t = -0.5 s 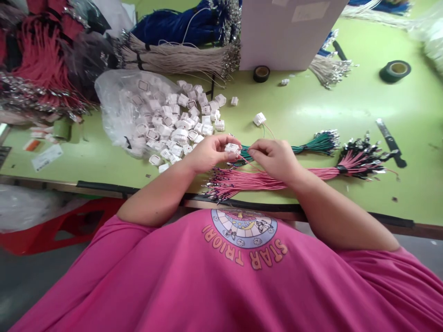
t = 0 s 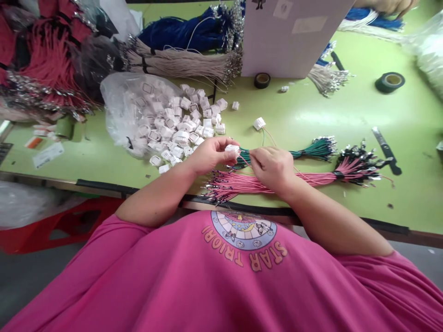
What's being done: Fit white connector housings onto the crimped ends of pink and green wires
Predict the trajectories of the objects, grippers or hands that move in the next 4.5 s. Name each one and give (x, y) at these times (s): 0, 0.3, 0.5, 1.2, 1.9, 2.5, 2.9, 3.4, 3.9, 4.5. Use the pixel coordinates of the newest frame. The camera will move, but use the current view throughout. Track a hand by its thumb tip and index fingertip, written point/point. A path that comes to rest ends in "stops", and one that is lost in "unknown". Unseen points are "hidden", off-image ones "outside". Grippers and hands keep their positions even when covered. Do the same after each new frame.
white connector housing: (232, 150) (233, 151) (234, 152) (238, 160) (255, 105) (245, 119) stops
white connector housing: hidden hidden hidden hidden hidden hidden (217, 140) (228, 148) (232, 153) (233, 156)
left hand: (241, 155)/(238, 148) (241, 154)/(239, 150) (242, 156)/(239, 151) (246, 166)/(244, 158) (254, 110)/(257, 104) (230, 130)/(237, 121) (220, 152)/(226, 139) (227, 143)/(229, 142) (237, 155)/(237, 150) (240, 161)/(238, 151)
right hand: (253, 154)/(252, 163) (254, 155)/(254, 164) (252, 157)/(251, 164) (247, 160)/(246, 167) (255, 152)/(249, 152) (252, 168)/(251, 172) (249, 177)/(242, 178) (253, 157)/(249, 161) (250, 159)/(251, 169) (246, 160)/(243, 164)

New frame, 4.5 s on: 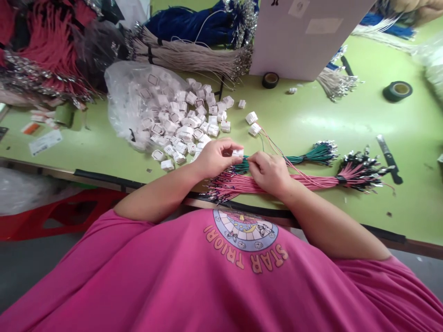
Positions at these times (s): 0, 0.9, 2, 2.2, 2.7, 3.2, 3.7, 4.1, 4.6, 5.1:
white connector housing: (237, 155) (235, 153) (238, 152) (239, 154) (240, 162) (241, 141) (265, 109) (260, 113) stops
small bunch of pink crimped wires: hidden hidden hidden hidden hidden hidden hidden hidden (253, 146) (266, 143)
left hand: (244, 161)/(243, 151) (240, 160)/(241, 151) (245, 160)/(243, 149) (245, 161)/(244, 151) (243, 167)/(246, 160) (246, 147)/(246, 138) (261, 114)/(266, 107) (214, 139)/(214, 131) (209, 143)/(211, 138) (233, 146)/(238, 142)
right hand: (250, 161)/(247, 164) (254, 158)/(252, 160) (256, 155)/(251, 160) (255, 157)/(251, 164) (248, 160)/(248, 168) (258, 148)/(252, 149) (250, 180)/(250, 184) (246, 183)/(244, 185) (251, 158)/(246, 155) (256, 154)/(252, 155)

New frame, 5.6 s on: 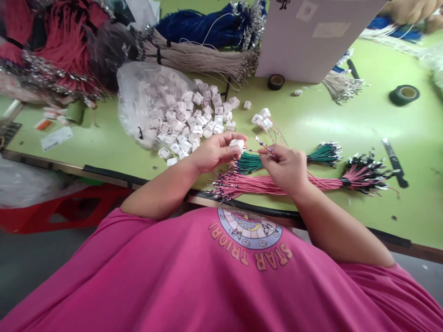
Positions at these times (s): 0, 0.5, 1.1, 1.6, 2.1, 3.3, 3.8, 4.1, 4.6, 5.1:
white connector housing: (237, 146) (240, 153) (232, 162) (230, 153) (239, 149) (260, 108) hidden hidden hidden hidden
white connector housing: hidden hidden hidden hidden hidden hidden (220, 129) (233, 141) (240, 146) (243, 154)
small bunch of pink crimped wires: (267, 148) (262, 161) (274, 138) (263, 147) (265, 152) (264, 156) (263, 150) (264, 147) (264, 151) (261, 155)
left hand: (244, 150)/(244, 141) (248, 158)/(244, 151) (237, 167)/(240, 158) (235, 162)/(238, 154) (248, 158)/(246, 147) (259, 116)/(264, 106) (219, 135)/(225, 125) (235, 150)/(236, 133) (242, 149)/(244, 143) (247, 163)/(247, 150)
right hand: (264, 155)/(257, 159) (260, 161)/(252, 161) (260, 145)/(253, 146) (256, 154)/(252, 156) (260, 155)/(261, 161) (260, 157)/(253, 151) (255, 153)/(251, 157) (259, 155)/(259, 159) (259, 157)/(258, 165) (253, 158)/(256, 167)

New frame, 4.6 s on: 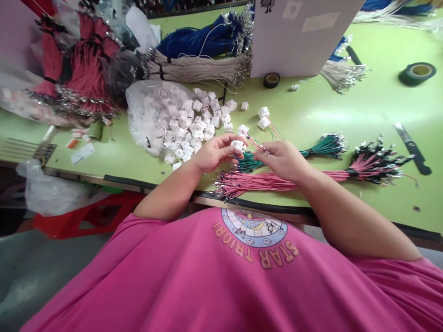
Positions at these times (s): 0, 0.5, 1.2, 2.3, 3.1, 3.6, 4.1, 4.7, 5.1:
white connector housing: (237, 146) (241, 152) (232, 159) (239, 151) (241, 151) (244, 155) (259, 111) hidden hidden
small bunch of pink crimped wires: (262, 148) (259, 152) (253, 154) (264, 152) (261, 149) (259, 154) (251, 167) (253, 163) (258, 158)
left hand: (239, 148)/(242, 142) (245, 161)/(245, 148) (234, 165)/(238, 158) (244, 154)/(243, 147) (248, 157)/(245, 148) (251, 160)/(248, 153) (256, 118)/(260, 110) (213, 142)/(209, 136) (232, 145)/(232, 135)
right hand: (256, 154)/(257, 162) (252, 155)/(255, 165) (250, 155)/(248, 158) (259, 152)/(256, 159) (256, 153)/(253, 156) (254, 156)/(255, 161) (251, 163)/(245, 166) (250, 161)/(246, 163) (254, 157)/(246, 157)

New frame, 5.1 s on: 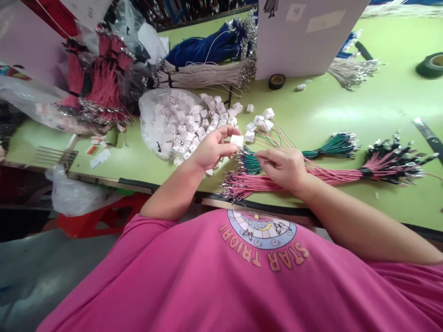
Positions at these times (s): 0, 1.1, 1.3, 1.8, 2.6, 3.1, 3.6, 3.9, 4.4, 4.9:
white connector housing: (237, 140) (244, 153) (245, 151) (245, 155) (237, 153) (243, 152) (247, 154) (249, 151) (249, 155) (254, 156)
small bunch of pink crimped wires: (264, 160) (263, 153) (263, 152) (261, 155) (262, 151) (267, 152) (268, 144) stops
left hand: (238, 147)/(238, 137) (250, 161)/(246, 155) (251, 159)/(246, 153) (251, 161)/(249, 155) (241, 161)/(240, 151) (249, 160)/(248, 149) (249, 159)/(253, 155) (254, 159)/(253, 149) (253, 160)/(255, 154) (256, 163)/(260, 156)
right hand: (260, 158)/(252, 159) (258, 153)/(258, 161) (259, 153)/(259, 161) (257, 157)/(257, 165) (259, 154)/(257, 157) (262, 155)/(263, 162) (262, 152)/(264, 161) (261, 149)/(261, 155) (261, 153)/(263, 158) (258, 155)/(266, 161)

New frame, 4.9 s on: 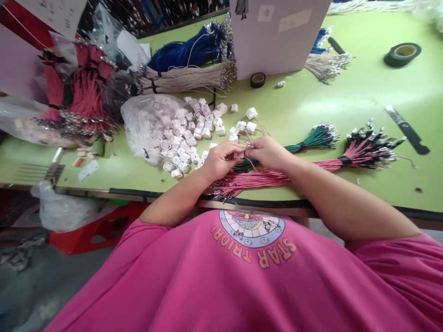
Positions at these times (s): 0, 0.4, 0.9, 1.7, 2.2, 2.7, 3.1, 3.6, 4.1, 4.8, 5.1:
white connector housing: (239, 154) (235, 117) stops
white connector housing: hidden hidden hidden (223, 146) (228, 152) (235, 156) (228, 159) (229, 160) (231, 153) stops
small bunch of pink crimped wires: (251, 145) (265, 133) (245, 169) (247, 160) (252, 154) (250, 155) (252, 142) (257, 143) (255, 147) (253, 138) (253, 137)
left hand: (243, 161)/(246, 154) (238, 126)/(240, 117) (227, 127)/(228, 116) (232, 152)/(227, 144) (234, 157)/(231, 148) (241, 163)/(239, 152) (233, 166)/(235, 157) (234, 168)/(233, 159) (240, 160)/(238, 151) stops
right hand: (244, 153)/(252, 158) (258, 136)/(249, 139) (244, 174)/(244, 176) (242, 166)/(247, 169) (247, 157)/(255, 161) (245, 159)/(251, 164) (246, 150)/(246, 155) (250, 148)/(248, 150) (247, 152)/(246, 157) (252, 154)/(249, 157) (250, 156)/(250, 160)

